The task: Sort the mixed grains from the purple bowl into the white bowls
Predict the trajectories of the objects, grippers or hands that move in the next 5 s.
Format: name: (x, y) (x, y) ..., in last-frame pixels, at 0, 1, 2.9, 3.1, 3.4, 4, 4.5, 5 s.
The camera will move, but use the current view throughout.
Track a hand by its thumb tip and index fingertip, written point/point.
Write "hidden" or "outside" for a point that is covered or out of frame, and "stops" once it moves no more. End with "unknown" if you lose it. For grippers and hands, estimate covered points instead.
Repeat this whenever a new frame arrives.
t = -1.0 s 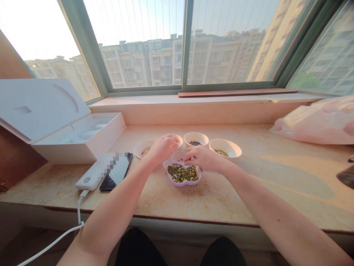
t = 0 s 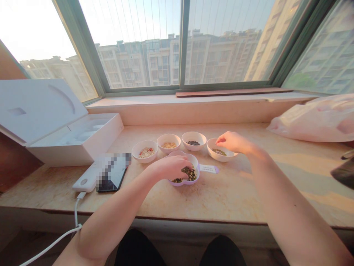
pinch of yellow grains: hidden hidden (182, 171) (184, 164) (174, 143) (172, 144) (173, 143) hidden
right hand: (219, 146)/(217, 149) (214, 145)/(214, 146) (218, 150)/(216, 151) (216, 148)/(215, 149) (203, 141)/(201, 143) (180, 160)/(181, 167) (180, 161)/(181, 167) (179, 155)/(180, 160)

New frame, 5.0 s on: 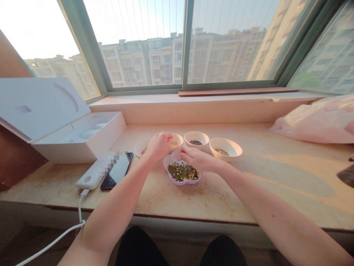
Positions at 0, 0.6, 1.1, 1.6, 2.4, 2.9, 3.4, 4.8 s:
left hand: (169, 139)/(173, 143) (186, 143)/(189, 143) (170, 141)/(171, 145) (168, 143)/(168, 149) (179, 161)/(182, 167) (179, 173)/(177, 170) (173, 168)/(176, 173) (178, 168)/(178, 173)
right hand: (181, 154)/(182, 159) (184, 141)/(187, 145) (183, 157)/(184, 164) (181, 157)/(182, 162) (201, 138)/(199, 143) (186, 162)/(183, 167) (186, 164)/(184, 169) unknown

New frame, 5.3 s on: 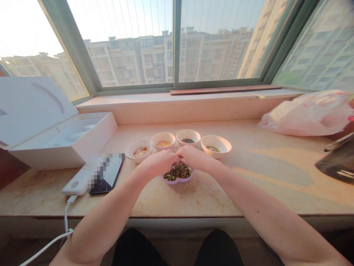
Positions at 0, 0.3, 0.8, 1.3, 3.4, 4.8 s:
left hand: (169, 164)/(172, 171) (166, 161)/(170, 169) (166, 145)/(166, 151) (162, 140)/(171, 138) (169, 151)/(167, 159) (168, 159)/(171, 165)

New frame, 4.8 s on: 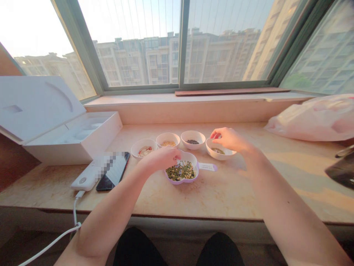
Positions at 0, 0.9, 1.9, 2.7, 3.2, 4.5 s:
left hand: (173, 160)/(175, 165) (176, 158)/(181, 163) (168, 142)/(170, 145) (170, 145)/(169, 151) (171, 144)/(171, 150) (168, 142)/(173, 144)

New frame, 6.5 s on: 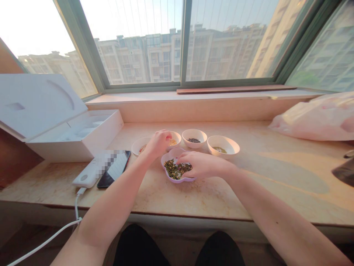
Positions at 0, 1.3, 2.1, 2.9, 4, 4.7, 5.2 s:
left hand: (167, 139)/(171, 141) (167, 140)/(171, 141) (169, 163)/(178, 167) (176, 165)/(177, 169) (169, 141)/(170, 143) (171, 140)/(174, 142) (171, 141)/(174, 142)
right hand: (184, 174)/(181, 171) (182, 164)/(174, 167) (219, 143)/(214, 143) (217, 144)/(216, 145) (172, 176)/(168, 172) (178, 167)/(172, 169) (179, 165)/(173, 167)

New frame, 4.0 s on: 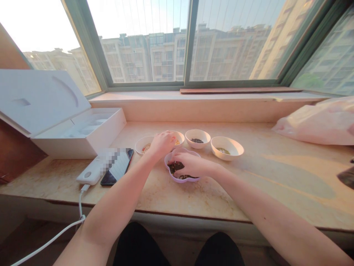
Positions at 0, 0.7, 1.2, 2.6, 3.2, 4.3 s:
left hand: (172, 140)/(173, 143) (175, 140)/(177, 141) (175, 140)/(177, 142) (173, 165)/(178, 172) (175, 169)/(177, 173) (170, 139)/(173, 142)
right hand: (175, 175)/(171, 171) (181, 167)/(175, 168) (182, 165)/(176, 167) (223, 144)/(219, 143) (223, 145)/(221, 145) unknown

